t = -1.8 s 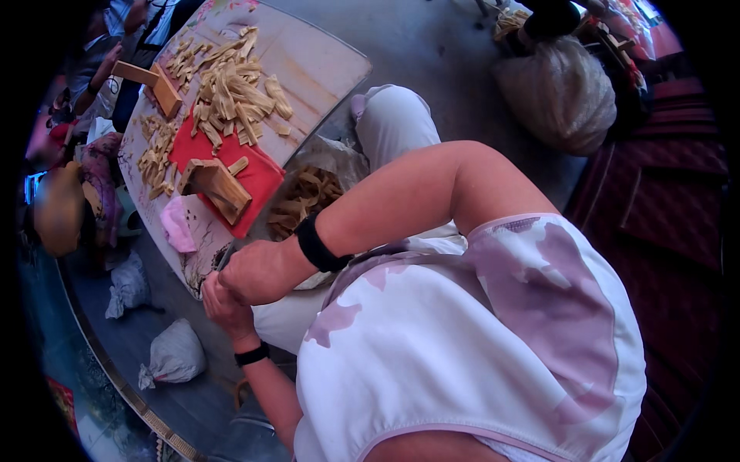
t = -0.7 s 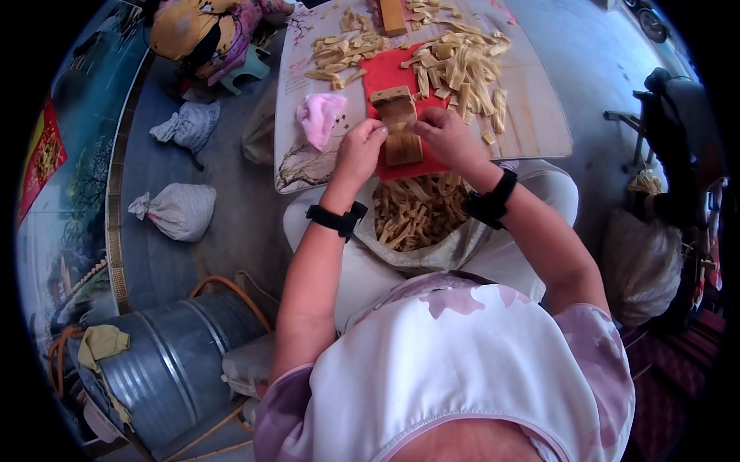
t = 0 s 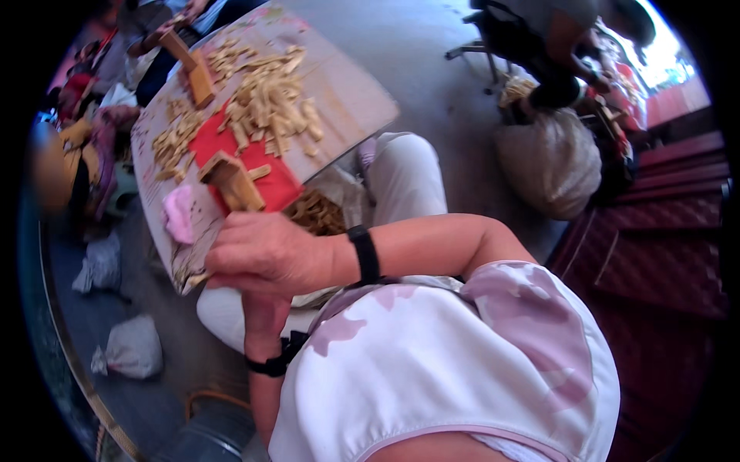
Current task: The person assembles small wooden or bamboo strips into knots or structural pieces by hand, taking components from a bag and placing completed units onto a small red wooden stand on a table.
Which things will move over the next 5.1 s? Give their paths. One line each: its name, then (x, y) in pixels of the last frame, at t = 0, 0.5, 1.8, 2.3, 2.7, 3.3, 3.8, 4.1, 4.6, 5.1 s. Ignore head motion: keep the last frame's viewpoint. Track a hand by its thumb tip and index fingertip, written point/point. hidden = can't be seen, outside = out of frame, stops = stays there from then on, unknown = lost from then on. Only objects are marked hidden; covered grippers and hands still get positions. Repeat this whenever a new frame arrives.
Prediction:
pale yellow flat strip: (199, 278) (214, 282) (221, 276) (228, 263) (241, 244) (259, 218) (248, 177) (259, 181) (271, 189) (224, 280)
left hand: (259, 261)/(271, 244) (258, 262)/(266, 250) (228, 269)/(228, 260) (215, 278)/(211, 273) (258, 271)/(251, 253) (259, 218)/(256, 208) (238, 182)/(241, 182) (242, 202)/(252, 197) (242, 214)/(238, 200) (251, 254)/(259, 241)
right hand: (226, 274)/(226, 259) (235, 277)/(245, 261) (238, 274)/(241, 279) (247, 223)/(256, 231) (260, 266)/(265, 257) (270, 206)/(274, 205) (254, 166)/(265, 166) (274, 165)/(289, 166) (275, 178)/(285, 188) (254, 278)/(243, 270)

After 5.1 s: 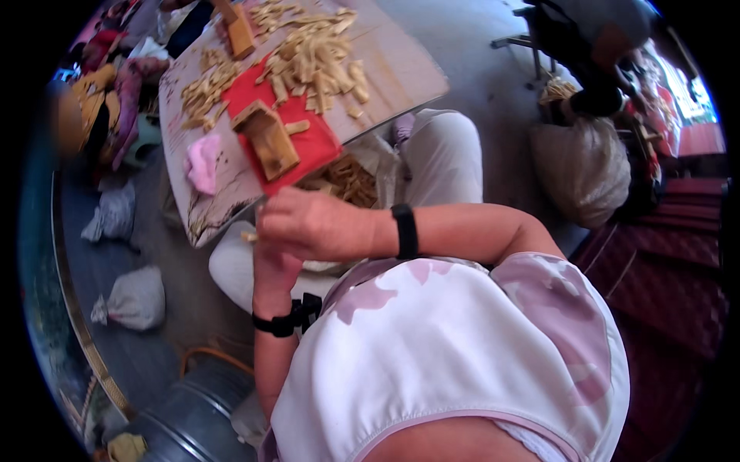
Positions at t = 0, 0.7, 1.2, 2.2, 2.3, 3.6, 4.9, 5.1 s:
pale yellow flat strip: (249, 237) (225, 257) (281, 202) (315, 190) (324, 191) (294, 145) (302, 197) (307, 194)
left hand: (279, 214)/(288, 201) (213, 256)/(206, 232) (287, 202)/(289, 185) (310, 202)/(294, 176) (317, 205)/(302, 177) (273, 142)/(275, 144) (325, 208)/(330, 204) (301, 213)/(304, 194)
right hand: (284, 237)/(274, 227) (237, 219)/(249, 233) (287, 189)/(290, 194) (322, 159)/(326, 173) (322, 166)/(327, 180) (305, 124)/(315, 125) (295, 197)/(308, 190) (300, 181)/(310, 187)

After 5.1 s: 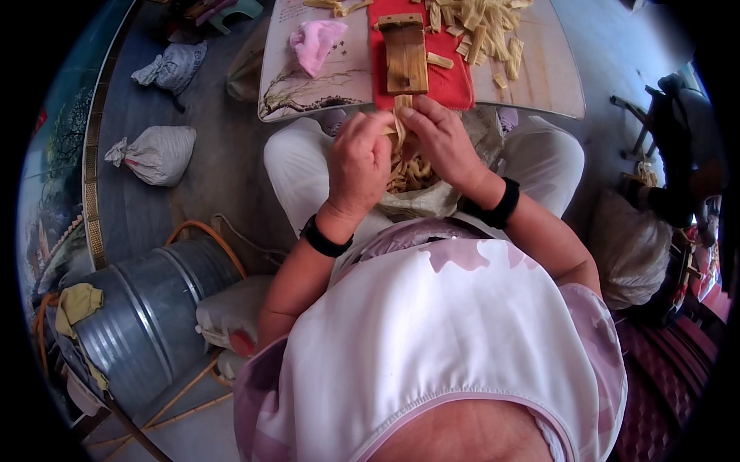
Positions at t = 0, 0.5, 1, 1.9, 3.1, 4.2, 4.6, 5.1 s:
pale yellow flat strip: (400, 119) (394, 118) (394, 121) (404, 149) (399, 86) (376, 123) (369, 132) (370, 135)
left hand: (385, 132)/(396, 118) (389, 120)/(401, 111) (391, 116)/(401, 110) (387, 136)/(397, 124) (364, 88)/(363, 85) (367, 135)/(372, 119) (366, 128)/(371, 115) (367, 123)/(370, 119)
right hand: (403, 104)/(407, 114) (404, 120)/(412, 121) (409, 114)/(395, 116) (407, 149)/(417, 154) (422, 79)/(433, 84) (380, 110)/(387, 121) (379, 126)/(385, 118) (378, 128)/(373, 126)

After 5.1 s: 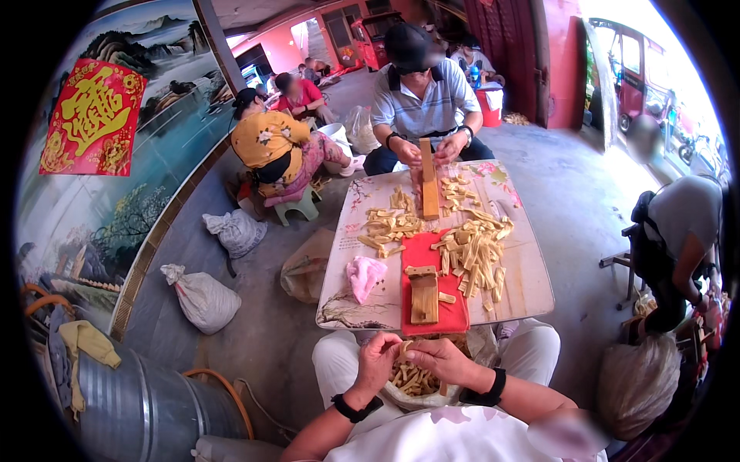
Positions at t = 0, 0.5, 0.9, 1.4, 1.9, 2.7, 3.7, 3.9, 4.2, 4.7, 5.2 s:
pale yellow flat strip: (405, 348) (420, 345) (413, 348) (405, 351) (425, 313) (420, 315) (429, 358) (426, 338) (427, 350) (424, 338) (417, 347)
left hand: (403, 338)/(405, 334) (411, 340)/(412, 335) (417, 352)/(421, 332) (404, 332)/(410, 322) (417, 306)/(418, 302) (416, 337)/(416, 327) (424, 350)/(428, 343) (417, 348)/(425, 343) (411, 339)/(422, 332) (422, 349)/(428, 339) (411, 346)/(416, 328)
right hand: (412, 342)/(408, 340) (438, 319)/(433, 329) (429, 338)/(432, 341) (415, 354)/(422, 355) (442, 309)/(445, 315) (435, 325)/(438, 317) (424, 343)/(428, 337) (439, 335)/(436, 327) (429, 364)/(426, 347) (425, 342)/(423, 335) (418, 351)/(420, 336)

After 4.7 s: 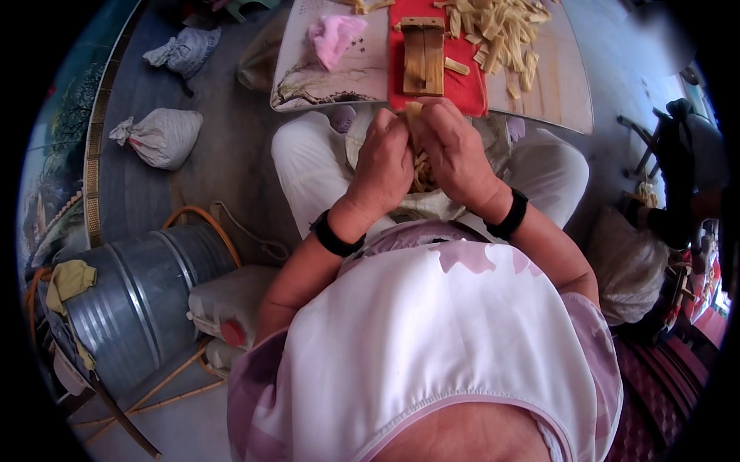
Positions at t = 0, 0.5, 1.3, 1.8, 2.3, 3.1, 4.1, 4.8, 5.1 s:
pale yellow flat strip: (413, 118) (403, 130) (401, 143) (414, 115) (411, 122) (386, 150) (417, 72) (388, 105) hidden
left hand: (408, 134)/(417, 121) (394, 129)/(402, 104) (396, 127)/(399, 118) (406, 123)/(411, 105) (377, 122)/(377, 116) (384, 137)/(388, 125) (402, 66)/(405, 66) (383, 94)/(395, 83) (378, 127)/(387, 117)
right hand: (415, 124)/(412, 113) (405, 135)/(408, 115) (409, 141)/(396, 142) (424, 118)/(420, 111) (451, 112)/(447, 122) (393, 147)/(400, 164) (435, 62)/(433, 66) (445, 31)/(447, 18) (447, 152)/(443, 148)

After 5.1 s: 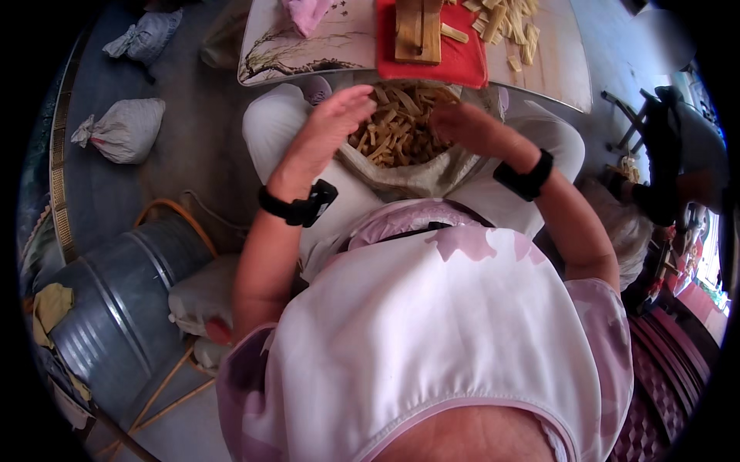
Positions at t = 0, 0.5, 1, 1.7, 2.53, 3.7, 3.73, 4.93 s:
long pale yellow flat strip: hidden hidden (376, 166) (490, 81) (407, 97) (299, 105) (296, 102) (291, 92)
left hand: (359, 96)/(368, 86) (323, 110)/(340, 111) (368, 104)/(388, 113) (209, 96)/(224, 88) (398, 110)/(416, 109) (320, 102)/(337, 99) (318, 103)/(333, 99) (302, 87)/(308, 81)
right hand: (434, 122)/(429, 117) (393, 116)/(395, 105) (406, 189)/(411, 186) (698, 172)/(675, 170) (415, 108)/(406, 115) (341, 112)/(347, 114) (337, 107)/(344, 113) (334, 103)/(352, 90)

